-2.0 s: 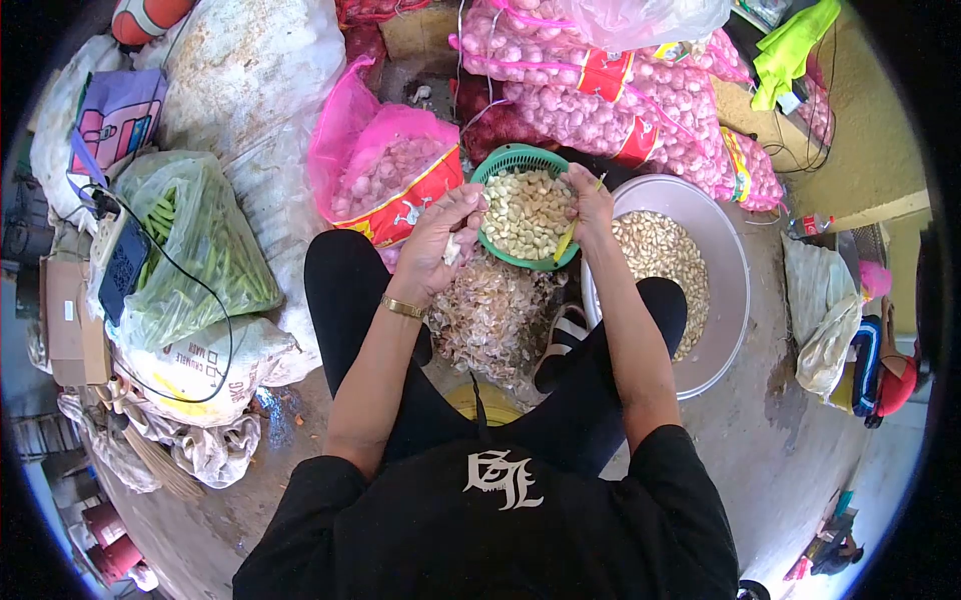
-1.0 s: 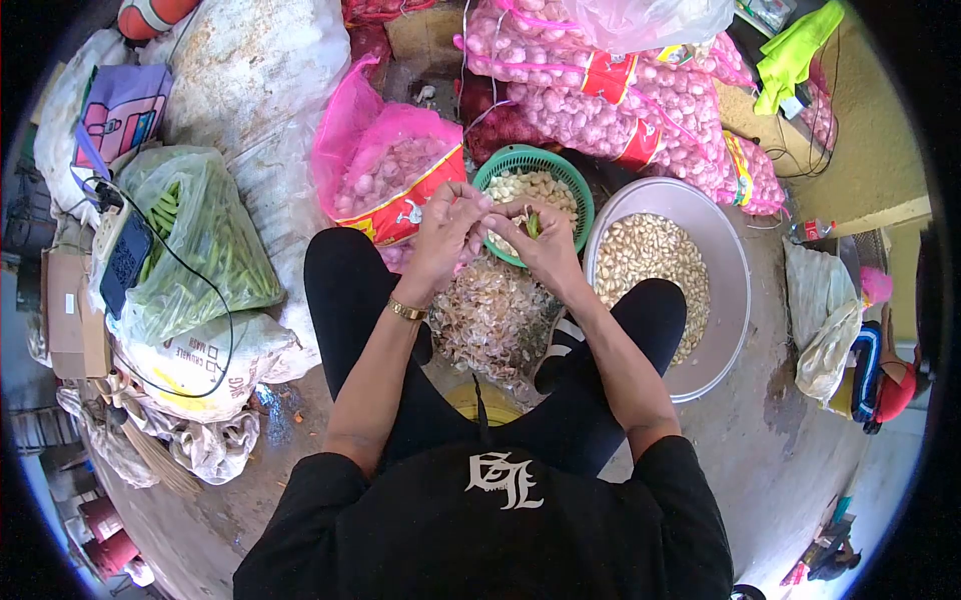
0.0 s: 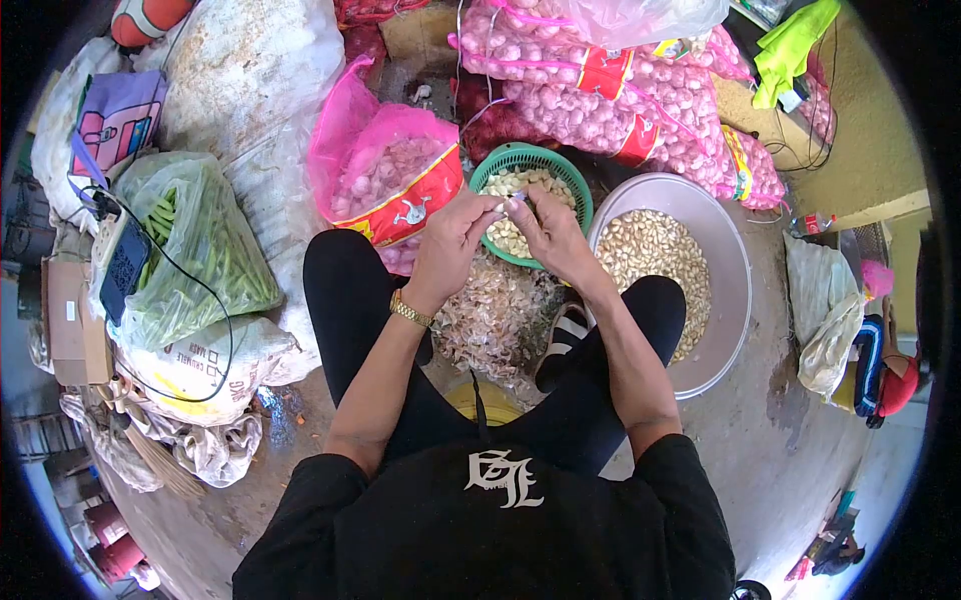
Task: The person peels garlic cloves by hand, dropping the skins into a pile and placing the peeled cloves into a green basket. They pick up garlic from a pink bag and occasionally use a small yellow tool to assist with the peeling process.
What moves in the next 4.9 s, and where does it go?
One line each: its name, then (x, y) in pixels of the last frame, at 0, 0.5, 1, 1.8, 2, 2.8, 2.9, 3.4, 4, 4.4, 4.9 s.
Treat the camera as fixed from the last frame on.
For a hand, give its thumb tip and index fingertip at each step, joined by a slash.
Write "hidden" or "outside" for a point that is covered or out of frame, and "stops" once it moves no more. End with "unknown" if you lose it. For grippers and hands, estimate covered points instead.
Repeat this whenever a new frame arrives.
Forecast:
small yellow-handled knife: (541, 240) (547, 248) (547, 256) hidden hidden (531, 244) (528, 246) (529, 245) (532, 230) (532, 219) (538, 223)
garlic clove: (499, 207) (504, 207) (497, 209) (505, 208) (499, 204) (470, 185) (468, 185) (474, 192) (487, 198) stops
left hand: (493, 218)/(495, 206) (492, 217)/(496, 204) (491, 217)/(490, 203) (508, 216)/(511, 201) (496, 205)/(499, 194) (468, 195)/(468, 178) (463, 193)/(465, 175) (467, 201)/(468, 178) (479, 211)/(480, 197) (478, 208)/(480, 197) (482, 218)/(485, 190)
right hand: (509, 204)/(513, 204) (507, 207)/(515, 217) (502, 205)/(510, 231) (510, 201)/(521, 212) (505, 210)/(516, 219) (503, 258)/(520, 237) (503, 253)/(520, 236) (502, 252)/(515, 240) (501, 227)/(502, 204) (498, 219)/(503, 209) (494, 205)/(490, 203)

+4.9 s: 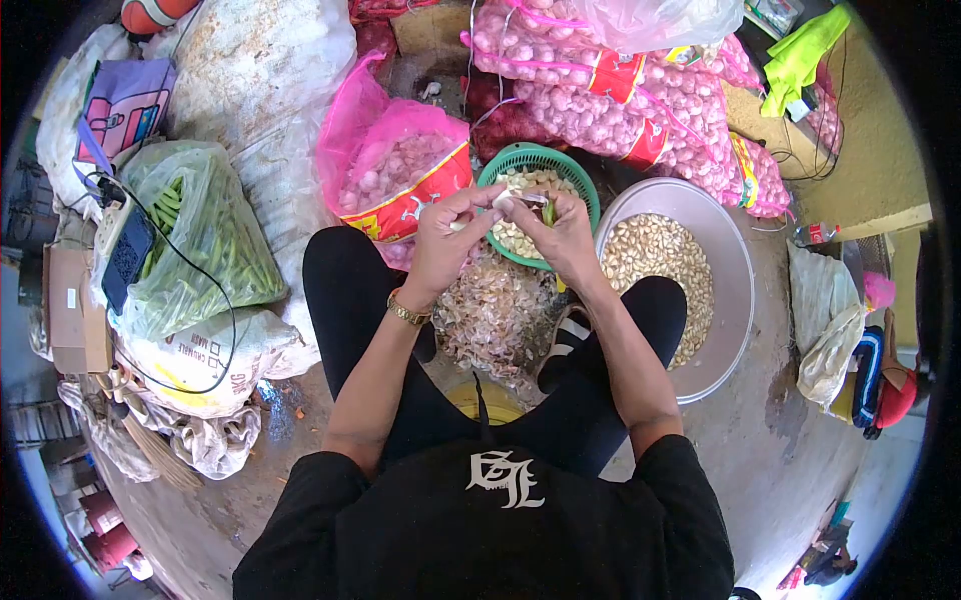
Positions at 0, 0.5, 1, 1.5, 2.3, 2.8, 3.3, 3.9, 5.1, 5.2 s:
small yellow-handled knife: (550, 223) (548, 224) (541, 254) (535, 259) (558, 225) (551, 219) (547, 214) (543, 220) (530, 233) (540, 226)
garlic clove: (502, 196) (494, 197) (497, 200) (494, 201) (497, 204) (496, 201) (498, 194) (483, 196) (477, 193) (483, 199)
left hand: (493, 217)/(497, 188) (490, 208)/(489, 191) (487, 212)/(489, 198) (487, 212)/(490, 199) (484, 207)/(494, 188) (480, 207)/(491, 187) (489, 208)/(496, 187) (468, 190)/(490, 192) stops
right hand: (507, 204)/(503, 202) (506, 205)/(500, 199) (507, 200)/(502, 196) (504, 197)/(505, 203) (514, 208)/(506, 203) (510, 206)/(505, 205) (509, 200)/(507, 199) (507, 206)/(505, 211) (490, 234)/(492, 223) (493, 212)/(497, 196)

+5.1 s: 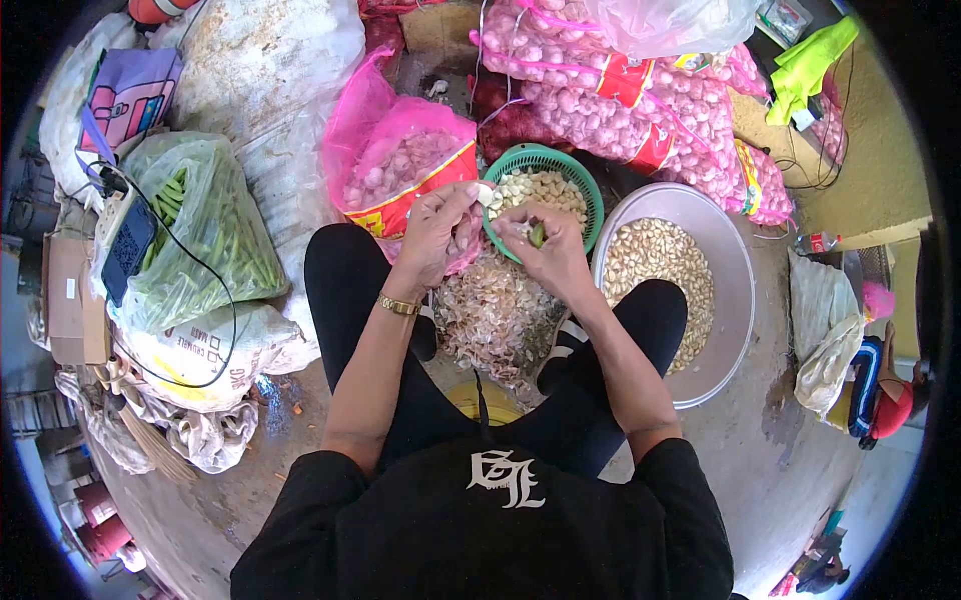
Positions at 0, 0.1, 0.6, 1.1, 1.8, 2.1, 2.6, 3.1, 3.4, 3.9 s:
small yellow-handled knife: (538, 235) (548, 229) (550, 228) (553, 230) (562, 264) (560, 279) (529, 287) (524, 254) (540, 248) (536, 245)
garlic clove: (485, 193) (491, 200) (498, 194) (501, 189) (538, 169) hidden hidden hidden hidden hidden
garlic clove: hidden hidden hidden hidden hidden hidden (461, 226) (486, 239) (498, 243) (494, 234)
garlic clove: hidden hidden hidden hidden hidden hidden (454, 248) (464, 261) (471, 270) hidden
left hand: (470, 184)/(491, 190) (476, 189)/(492, 195) (488, 199)/(494, 196) (489, 192)/(498, 197) (526, 167)/(528, 175) (520, 162)/(529, 169) (454, 198)/(477, 201) (486, 199)/(512, 212) (501, 211)/(520, 220) (494, 214)/(512, 226)
right hand: (497, 235)/(499, 224) (502, 213)/(506, 197) (509, 205)/(503, 205) (517, 219)/(517, 217) (536, 275)/(545, 260) (540, 289)/(538, 272) (513, 300)/(510, 284) (498, 252)/(493, 230) (508, 245)/(510, 228) (505, 247)/(511, 223)

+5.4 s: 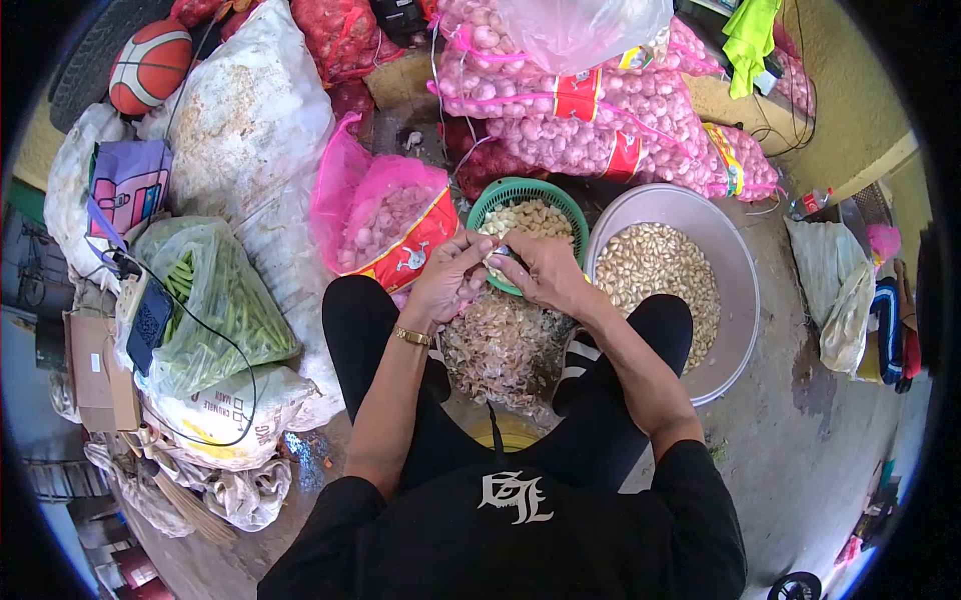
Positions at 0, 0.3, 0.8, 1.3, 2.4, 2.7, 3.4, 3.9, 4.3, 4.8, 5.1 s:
small yellow-handled knife: (521, 259) (516, 265) (529, 258) (531, 265) (538, 254) (536, 257) (539, 266) (533, 283) (520, 295) (516, 261) (520, 252)
garlic clove: (497, 247) (489, 255) (490, 260) (492, 261) (497, 238) (498, 241) (494, 258) (474, 242) (463, 237) (473, 241) (483, 243)
left hand: (484, 239)/(492, 246) (477, 242)/(486, 249) (484, 242)/(491, 254) (485, 243)/(490, 256) (484, 239)/(501, 235) (478, 234)/(505, 242) (485, 245)/(496, 257) (462, 232)/(477, 246) (441, 232)/(477, 233) (462, 244)/(483, 238) (471, 247)/(489, 236)
right hand: (495, 265)/(497, 244) (489, 273)/(493, 251) (493, 273)/(508, 249) (494, 276)/(511, 257) (500, 251)/(516, 238) (500, 263)/(512, 244) (497, 276)/(511, 257) (499, 299)/(516, 279) (486, 311)/(500, 288) (489, 264)/(483, 239) (499, 258)/(494, 238)

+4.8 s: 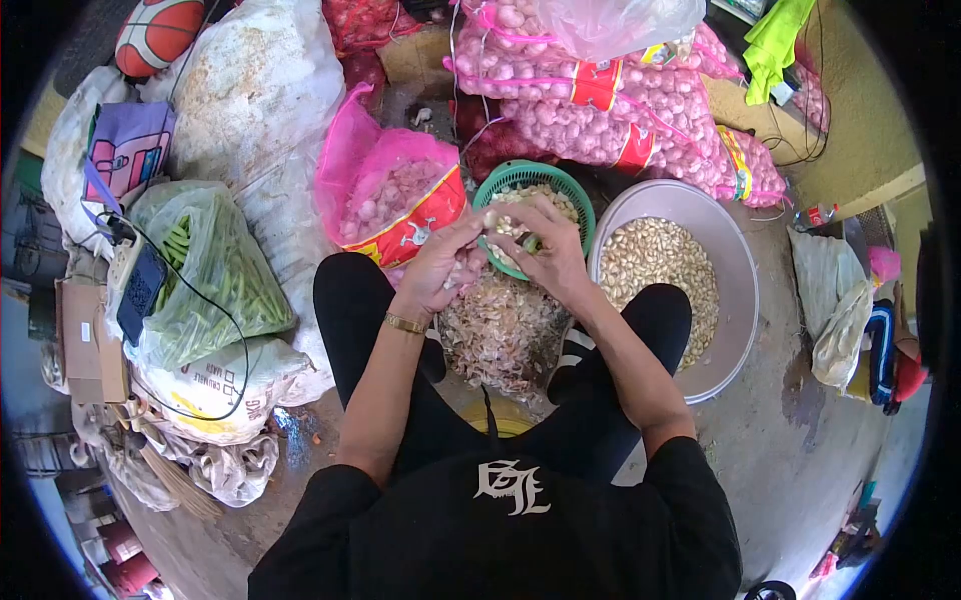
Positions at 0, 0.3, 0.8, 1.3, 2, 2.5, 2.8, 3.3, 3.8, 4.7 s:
small yellow-handled knife: (532, 243) (536, 234) (538, 235) (543, 237) (531, 271) (539, 239) (538, 237) (538, 243) (536, 279) (523, 261)
left hand: (477, 221)/(498, 217) (485, 225)/(504, 216) (487, 225)/(498, 209) (489, 225)/(507, 218) (460, 209)/(488, 203) (479, 216)/(488, 233) (484, 218)/(489, 233) (494, 216)/(505, 236) (464, 205)/(493, 214) (442, 200)/(475, 199)
right hand: (504, 244)/(500, 217) (514, 238)/(510, 217) (506, 224)/(507, 210) (512, 234)/(513, 220) (508, 286)/(513, 267) (508, 234)/(505, 222) (515, 233)/(509, 223) (535, 250)/(521, 224) (524, 282)/(518, 274) (487, 267)/(486, 238)

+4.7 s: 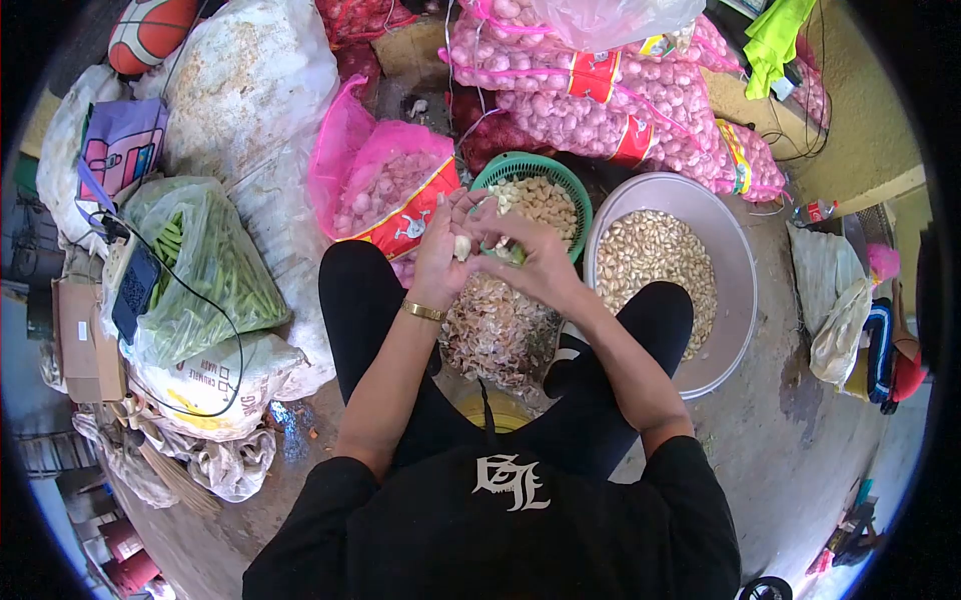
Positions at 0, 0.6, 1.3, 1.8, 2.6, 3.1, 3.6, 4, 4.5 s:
small yellow-handled knife: (517, 255) (536, 223) (530, 229) (545, 231) (550, 231) (540, 221) stops
garlic clove: (463, 246) (494, 220) (491, 222) (497, 224) (496, 210) (489, 208) stops
left hand: (435, 193)/(468, 192) (492, 220)/(499, 206) (498, 233)/(489, 221) (492, 224)/(489, 211) (480, 216)/(489, 198) stops
right hand: (480, 261)/(479, 232) (504, 214)/(504, 208) (501, 230)/(501, 222) (506, 221)/(503, 216) (510, 203)/(506, 200) (502, 210)/(501, 205) (502, 207)/(500, 207) (503, 211)/(502, 211) (503, 214)/(506, 216)

